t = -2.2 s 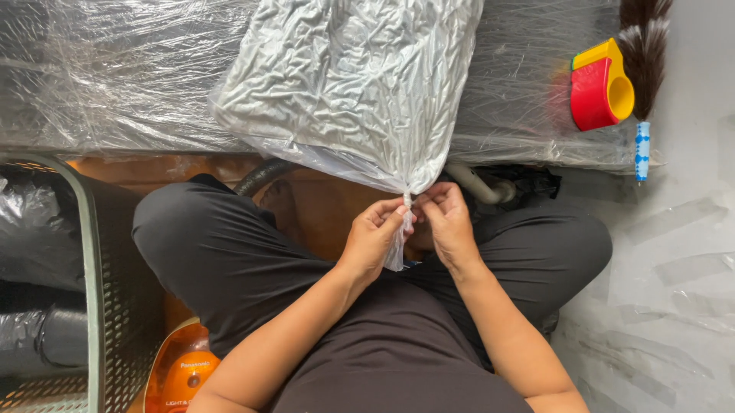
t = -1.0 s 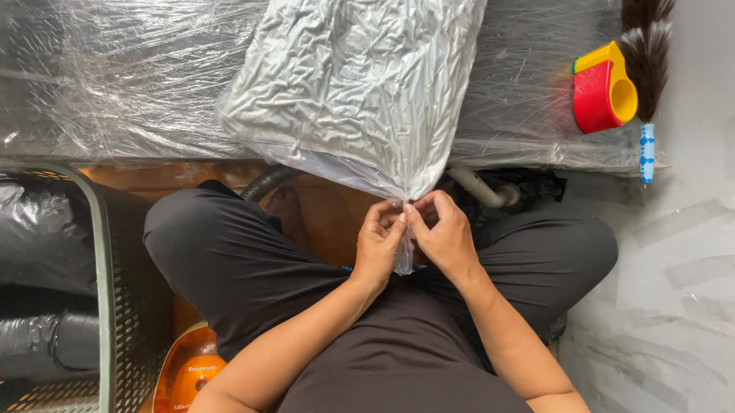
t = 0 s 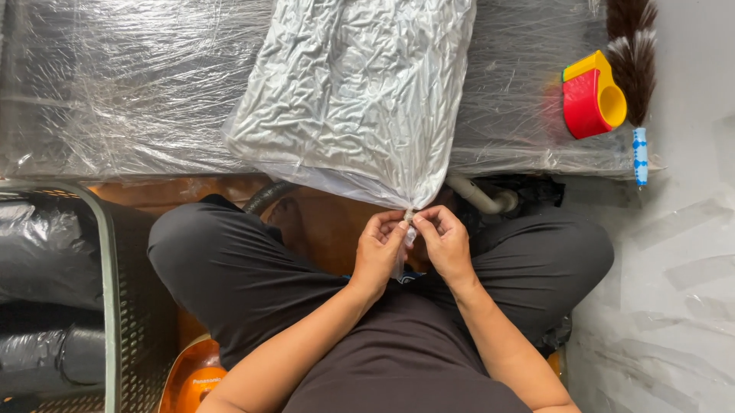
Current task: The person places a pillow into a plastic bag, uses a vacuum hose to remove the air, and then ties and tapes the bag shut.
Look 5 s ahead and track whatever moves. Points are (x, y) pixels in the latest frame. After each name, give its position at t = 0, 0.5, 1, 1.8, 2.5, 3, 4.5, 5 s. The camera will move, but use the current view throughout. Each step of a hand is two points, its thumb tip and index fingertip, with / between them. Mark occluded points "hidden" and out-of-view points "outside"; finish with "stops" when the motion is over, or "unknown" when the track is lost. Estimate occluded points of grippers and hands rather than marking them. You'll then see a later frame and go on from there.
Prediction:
white pillow in clear plastic bag: (356, 86) (357, 93) (358, 89) (378, 41) (398, 19) (405, 8) (403, 29) (401, 7)
left hand: (405, 224)/(404, 215) (406, 225)/(407, 218) (407, 222)/(411, 214) (432, 147)/(453, 140) (445, 120)/(436, 92) (346, 119)/(355, 113) (380, 124)/(406, 66) (396, 81)/(399, 40)
right hand: (417, 218)/(415, 218) (422, 214)/(421, 216) (412, 222)/(418, 198) (448, 149)/(467, 145) (467, 126)/(458, 109) (475, 122)/(476, 104) (472, 86)/(477, 49) (444, 107)/(455, 27)

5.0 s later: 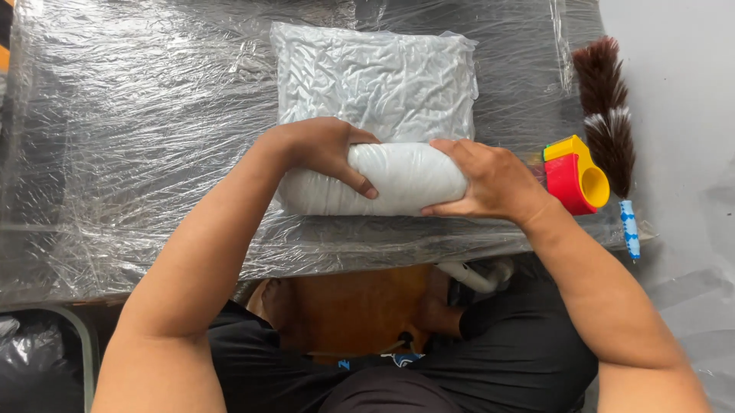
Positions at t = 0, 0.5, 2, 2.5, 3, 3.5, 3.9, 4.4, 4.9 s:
white pillow in clear plastic bag: (377, 128) (384, 110) (393, 50) (388, 77) (394, 120) (391, 148) stops
left hand: (375, 202)/(378, 151) (382, 201)/(387, 101) (382, 18)/(360, 1) (382, 67)/(359, 15) (379, 199)/(367, 135) (377, 221)/(365, 164) (376, 210)/(365, 148) (363, 222)/(415, 130) (358, 202)/(384, 120)
right hand: (426, 216)/(430, 143) (443, 160)/(428, 124) outside (425, 28)/(425, 33) (399, 203)/(442, 124) (386, 219)/(410, 96) (392, 215)/(402, 108) (398, 200)/(407, 131) (392, 198)/(398, 124)

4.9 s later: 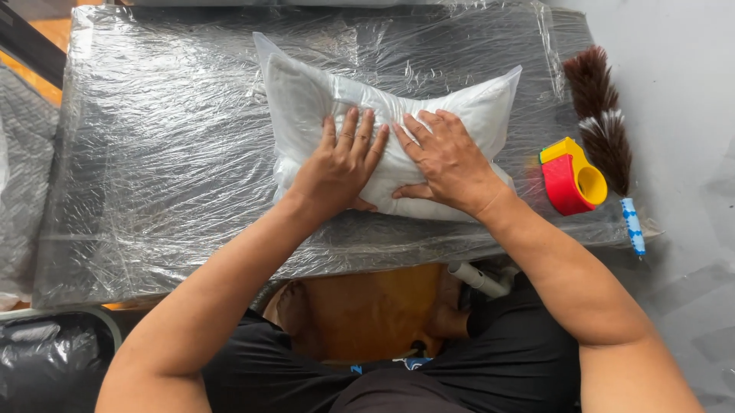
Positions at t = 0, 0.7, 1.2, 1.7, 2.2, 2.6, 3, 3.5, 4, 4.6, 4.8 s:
white pillow in clear plastic bag: (388, 149) (385, 149) (391, 152) (393, 151) (407, 153) (404, 153) (405, 154) (403, 160) (406, 172) stops
left hand: (363, 206)/(384, 129) (366, 200)/(379, 141) (367, 203)/(379, 142) (372, 201)/(379, 143) (388, 215)/(382, 137) (387, 217)/(380, 131) (388, 215)/(369, 141) (392, 217)/(367, 153) (384, 202)/(372, 172) (368, 200)/(372, 179) (368, 200)/(373, 180)
right hand: (393, 198)/(395, 130) (391, 199)/(392, 131) (405, 226)/(410, 124) (426, 207)/(417, 131) (438, 200)/(431, 143) (438, 200)/(434, 144) (439, 202)/(435, 147) (439, 207)/(434, 156) (440, 213)/(437, 173) (437, 211)/(439, 177) (435, 212)/(439, 179)

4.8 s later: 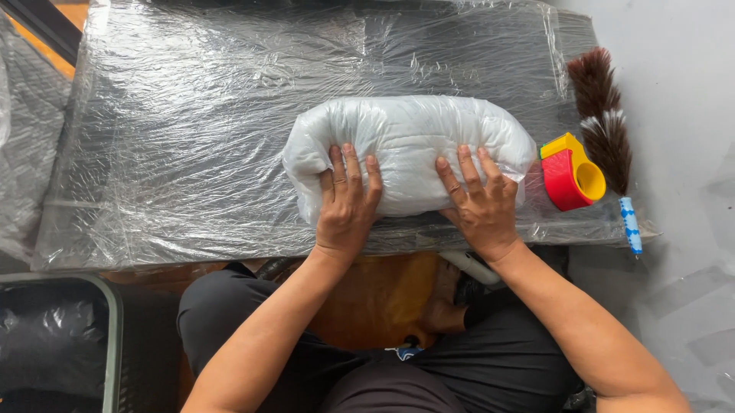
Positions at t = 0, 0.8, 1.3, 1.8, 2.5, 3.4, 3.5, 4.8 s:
white pillow in clear plastic bag: (407, 155) (415, 128) (416, 134) (417, 140) (418, 146) (419, 153) stops
red and yellow tape dispenser: (572, 173) (572, 173) (572, 173) (572, 173) (572, 173) (572, 173) (572, 173) (688, 114)
left hand: (366, 179)/(372, 158) (402, 170)/(381, 123) (411, 169)/(390, 128) (398, 173)/(426, 147) (388, 173)/(423, 160) (390, 183)/(420, 170) stops
right hand: (433, 197)/(437, 161) (443, 176)/(450, 134) (442, 181)/(447, 137) (442, 187)/(448, 144) (442, 194)/(447, 160) (440, 208)/(470, 165) (452, 202)/(484, 163) outside

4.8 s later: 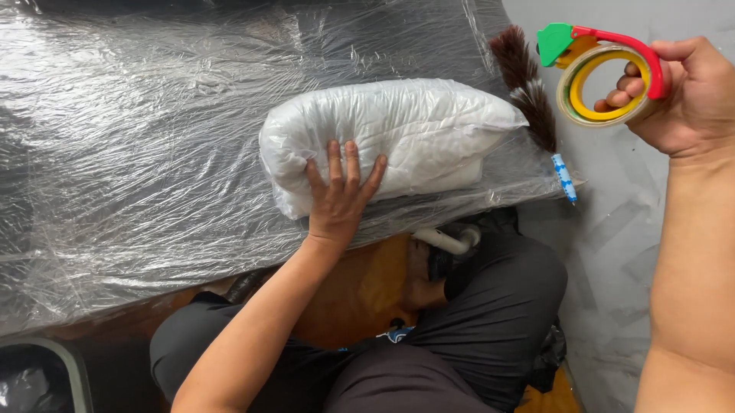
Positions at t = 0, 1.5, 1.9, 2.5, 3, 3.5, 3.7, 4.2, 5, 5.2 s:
white pillow in clear plastic bag: (385, 140) (375, 140) (376, 137) (376, 121) (391, 150) (402, 171) (405, 174) (409, 180) (402, 164) (400, 161)
red and yellow tape dispenser: (602, 75) (398, 124) (393, 137) (413, 250) (421, 275) (412, 284) (414, 286) (409, 285) (408, 308) (421, 318)
left hand: (358, 170)/(384, 157) (357, 164)/(372, 137) (355, 158)/(367, 127) (337, 135)/(355, 98) (364, 159)/(380, 127) (374, 209)/(389, 170) (391, 246)/(390, 176) (411, 235)/(396, 195) (397, 227)/(386, 154) (396, 226)/(383, 144)
right hand: (657, 51)/(640, 70) (395, 113)/(394, 124) (377, 143)/(383, 155) (412, 276)/(409, 257) (421, 299)/(415, 285) (409, 300)/(406, 308) (407, 303)/(406, 308) (401, 298)/(399, 306) (417, 314)/(418, 322) (427, 317)/(433, 322)

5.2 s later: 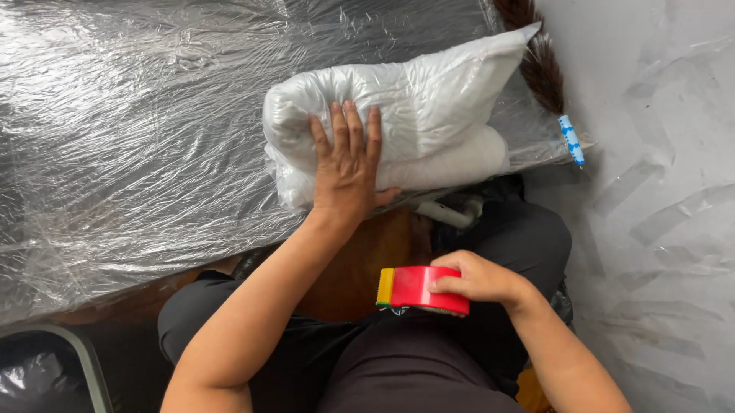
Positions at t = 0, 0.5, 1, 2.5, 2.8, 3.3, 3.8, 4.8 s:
white pillow in clear plastic bag: (393, 128) (394, 126) (395, 122) (387, 145) (385, 147) (381, 149) (375, 147) (368, 132)
red and yellow tape dispenser: (421, 290) (398, 232) (401, 235) (583, 110) (552, 92) (510, 100) (506, 103) (525, 179)
left hand: (393, 198)/(374, 110) (391, 204)/(372, 109) (471, 143)/(463, 34) (465, 179)/(505, 136) (474, 165)/(499, 135) (471, 165)/(492, 135) (465, 182)/(465, 129) (461, 167)/(445, 105)
right hand: (427, 289)/(433, 294) (394, 194)/(401, 219) (394, 191)/(399, 219) (627, 95)/(593, 116) (591, 58)/(560, 69) (527, 61)/(520, 78) (519, 78)/(506, 91) (538, 197)/(525, 190)

